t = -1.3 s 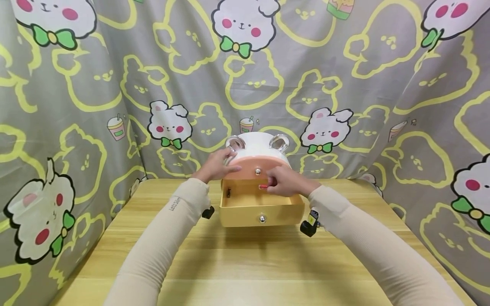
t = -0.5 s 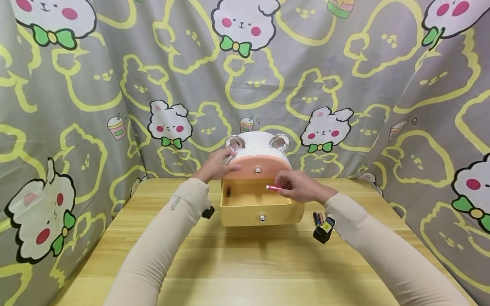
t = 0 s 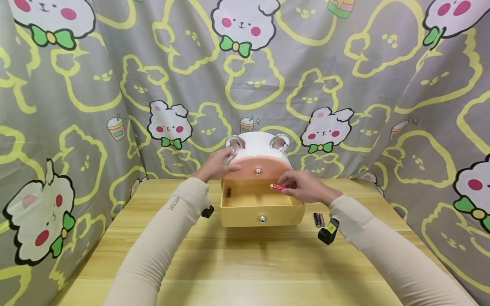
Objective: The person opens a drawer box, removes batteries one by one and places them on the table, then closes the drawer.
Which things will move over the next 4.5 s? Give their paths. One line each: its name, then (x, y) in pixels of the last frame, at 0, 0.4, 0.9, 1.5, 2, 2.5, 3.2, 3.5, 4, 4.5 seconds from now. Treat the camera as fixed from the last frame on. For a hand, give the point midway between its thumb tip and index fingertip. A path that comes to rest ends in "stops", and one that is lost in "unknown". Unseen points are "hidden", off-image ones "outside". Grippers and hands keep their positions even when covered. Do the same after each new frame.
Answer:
red battery: (277, 187) (285, 185) (299, 183) (310, 184) (317, 189) (323, 191) (330, 197) (330, 198) (330, 205) (330, 213)
right hand: (281, 190) (289, 187) (302, 185) (309, 181) (317, 189) (325, 191) (332, 194) (332, 198) (331, 207) (330, 216)

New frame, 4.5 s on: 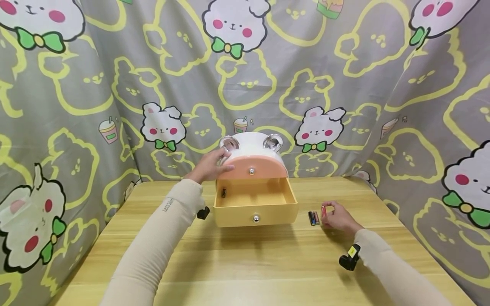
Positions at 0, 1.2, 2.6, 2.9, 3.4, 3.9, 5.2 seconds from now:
right hand: (324, 214) (324, 219) (324, 219) (324, 218) (325, 212) (316, 201) (276, 183)

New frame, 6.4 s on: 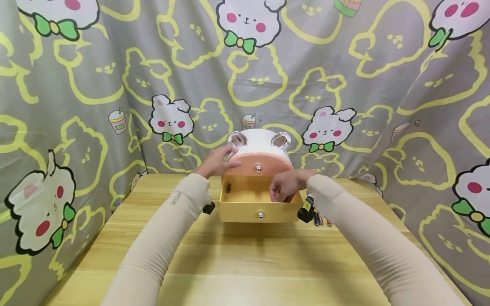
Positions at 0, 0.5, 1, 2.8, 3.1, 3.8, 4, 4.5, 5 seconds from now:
right hand: (278, 204) (280, 206) (278, 207) (244, 197) unknown

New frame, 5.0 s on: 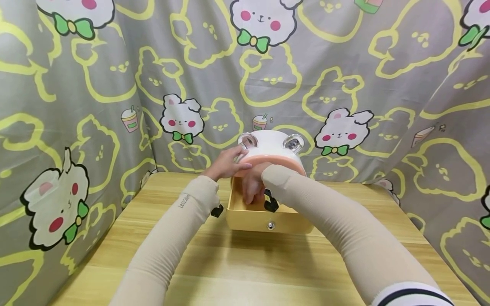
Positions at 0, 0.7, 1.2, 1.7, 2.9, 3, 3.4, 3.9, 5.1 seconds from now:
black and gold battery: hidden hidden hidden (251, 188) (267, 182) (269, 182) (279, 182) (293, 182) (318, 182)
left hand: (250, 161) (250, 161) (249, 161) (249, 161) (250, 161) (250, 161) (250, 161) (249, 161) (249, 147)
right hand: (249, 202) (254, 203) (254, 202) (254, 194) (269, 187) (272, 187) (281, 186) (293, 186) (319, 187)

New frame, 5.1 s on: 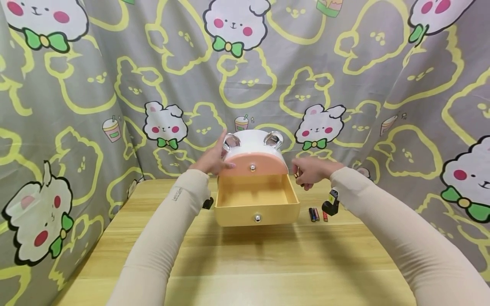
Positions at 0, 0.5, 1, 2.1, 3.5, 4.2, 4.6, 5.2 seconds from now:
black and gold battery: (296, 174) (304, 180) (309, 183) (321, 199) hidden (320, 219) stops
right hand: (298, 179) (305, 185) (308, 190) (321, 205) (322, 213) (322, 215) (322, 214) (317, 210)

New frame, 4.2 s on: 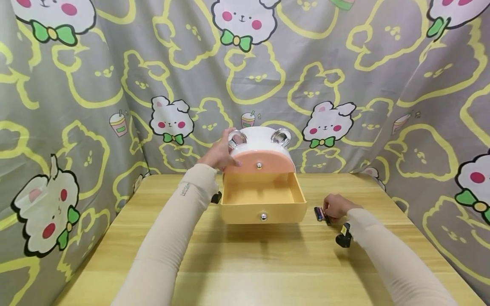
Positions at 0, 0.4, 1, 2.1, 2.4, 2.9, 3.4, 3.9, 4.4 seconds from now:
right hand: (329, 215) (329, 214) (324, 210) (316, 212) (316, 216) (302, 231) (270, 229) (265, 229) (265, 228)

